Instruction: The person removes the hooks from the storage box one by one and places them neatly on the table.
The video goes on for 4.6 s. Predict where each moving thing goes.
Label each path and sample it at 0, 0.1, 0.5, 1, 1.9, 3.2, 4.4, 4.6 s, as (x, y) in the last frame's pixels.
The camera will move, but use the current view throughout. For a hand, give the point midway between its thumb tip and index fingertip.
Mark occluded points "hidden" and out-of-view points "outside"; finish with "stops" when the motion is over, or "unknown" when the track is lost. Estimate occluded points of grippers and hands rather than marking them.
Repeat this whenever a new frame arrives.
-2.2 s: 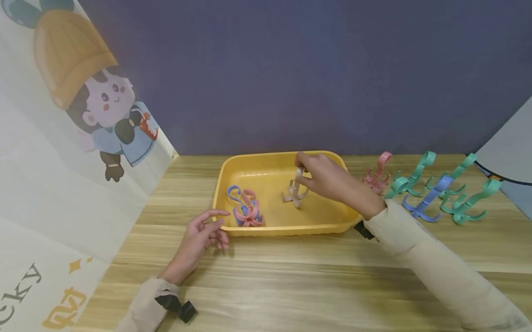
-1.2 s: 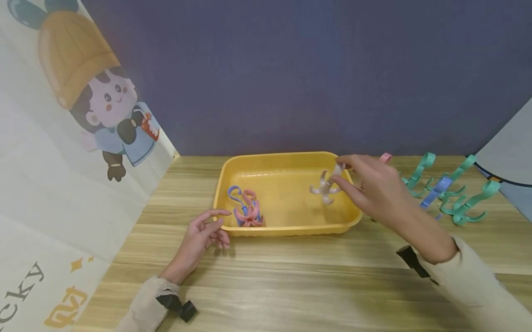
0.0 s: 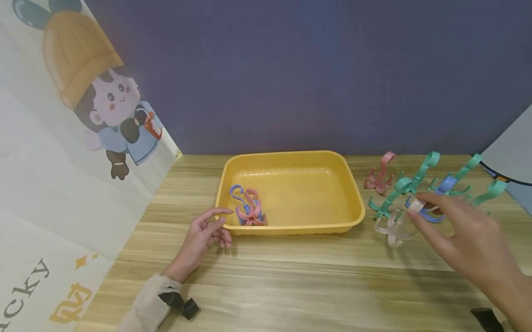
beige plastic hook: (399, 221) (399, 226) (393, 233) (393, 232) (383, 230) stops
right hand: (418, 208) (414, 212) (406, 217) (407, 216) (369, 202) (251, 173) (247, 196) (246, 192)

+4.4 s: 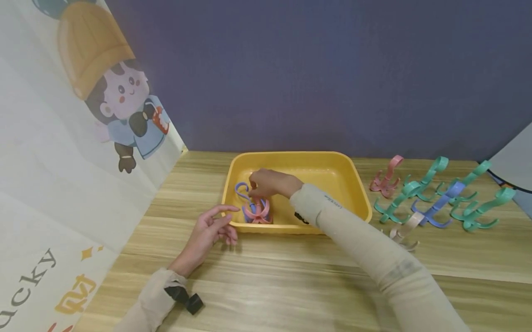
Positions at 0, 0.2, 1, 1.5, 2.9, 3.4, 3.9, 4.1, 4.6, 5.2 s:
pink plastic hook: (258, 208) (258, 207) (267, 197) (285, 185) (302, 190) (334, 196) (390, 194) (419, 192) (479, 197) (499, 209)
right hand: (253, 194) (252, 190) (257, 174) (271, 167) (296, 172) (332, 178) (385, 177) (413, 176) (479, 173) (507, 185)

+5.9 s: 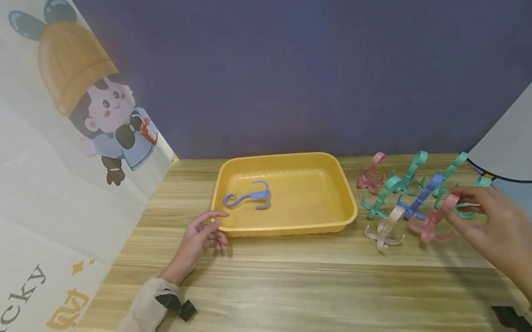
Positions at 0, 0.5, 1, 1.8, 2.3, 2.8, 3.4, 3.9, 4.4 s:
right hand: (455, 204) (457, 211) (455, 209) (448, 200) (407, 201) (361, 197) (309, 189) (272, 181) (238, 180)

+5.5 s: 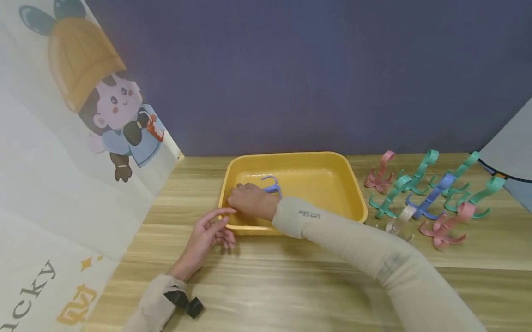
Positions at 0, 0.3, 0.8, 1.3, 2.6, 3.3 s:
blue plastic hook: (263, 191) (266, 193) (270, 187) (268, 197) (299, 190) hidden
right hand: (238, 208) (240, 210) (234, 202) (253, 186) (303, 178) unknown

